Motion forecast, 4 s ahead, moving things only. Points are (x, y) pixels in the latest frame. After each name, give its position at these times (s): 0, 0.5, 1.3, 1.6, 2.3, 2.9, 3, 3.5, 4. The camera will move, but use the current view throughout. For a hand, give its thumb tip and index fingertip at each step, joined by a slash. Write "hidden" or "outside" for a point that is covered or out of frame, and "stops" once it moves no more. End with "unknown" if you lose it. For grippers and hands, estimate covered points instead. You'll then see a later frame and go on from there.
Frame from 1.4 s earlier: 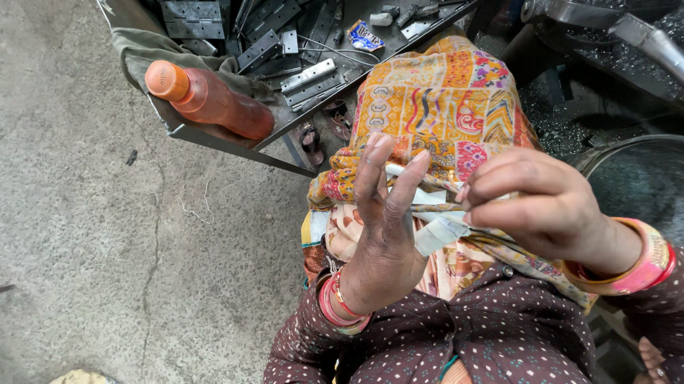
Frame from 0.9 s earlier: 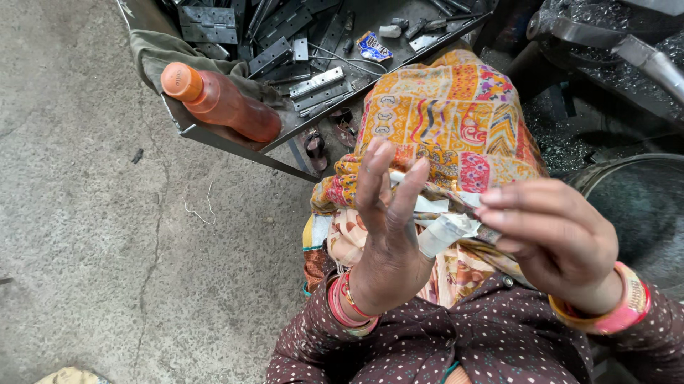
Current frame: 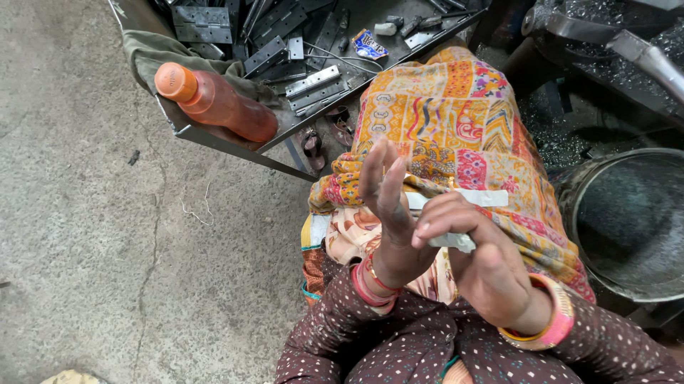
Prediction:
white cloth finger wrap: (452, 241) (463, 258) (450, 224) (456, 219) (445, 198) (468, 203) (460, 205) (482, 186) (505, 165)
left hand: (452, 207)/(400, 161) (452, 213)/(402, 179) (445, 197)/(384, 161) (450, 204)/(387, 163) (458, 192)/(394, 149) (479, 205)/(421, 155) (477, 202)/(423, 154) (489, 242)/(450, 178) (477, 240)/(472, 187)
right hand: (499, 254)/(430, 235) (452, 267)/(443, 256) (476, 236)/(433, 222) (469, 194)/(450, 218) (478, 183)/(433, 190) (497, 181)/(462, 201) (488, 196)/(450, 204) (536, 173)/(490, 197) (566, 151)/(517, 146)

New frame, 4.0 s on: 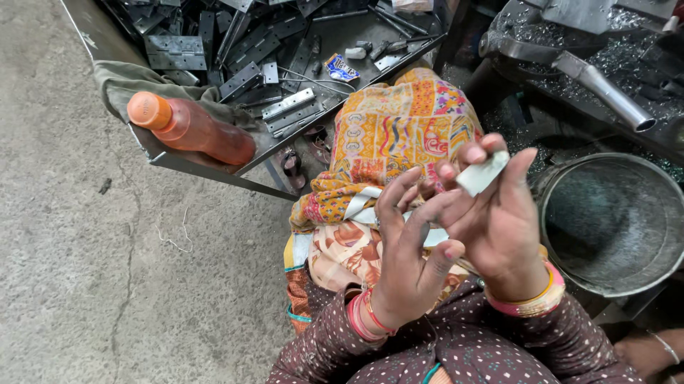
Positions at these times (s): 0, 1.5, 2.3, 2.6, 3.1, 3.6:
white cloth finger wrap: (482, 173) (421, 222) (413, 221) (415, 220) (420, 228) (419, 226)
left hand: (461, 246)/(453, 195) (430, 242)/(422, 225) (426, 235)/(420, 225) (428, 235)/(421, 225) (434, 242)/(427, 227) (435, 238)/(429, 220)
right hand: (536, 156)/(491, 154) (439, 231)/(439, 213) (439, 232)/(434, 218) (434, 228)/(433, 217) (442, 238)/(438, 221) (447, 219)/(438, 211)

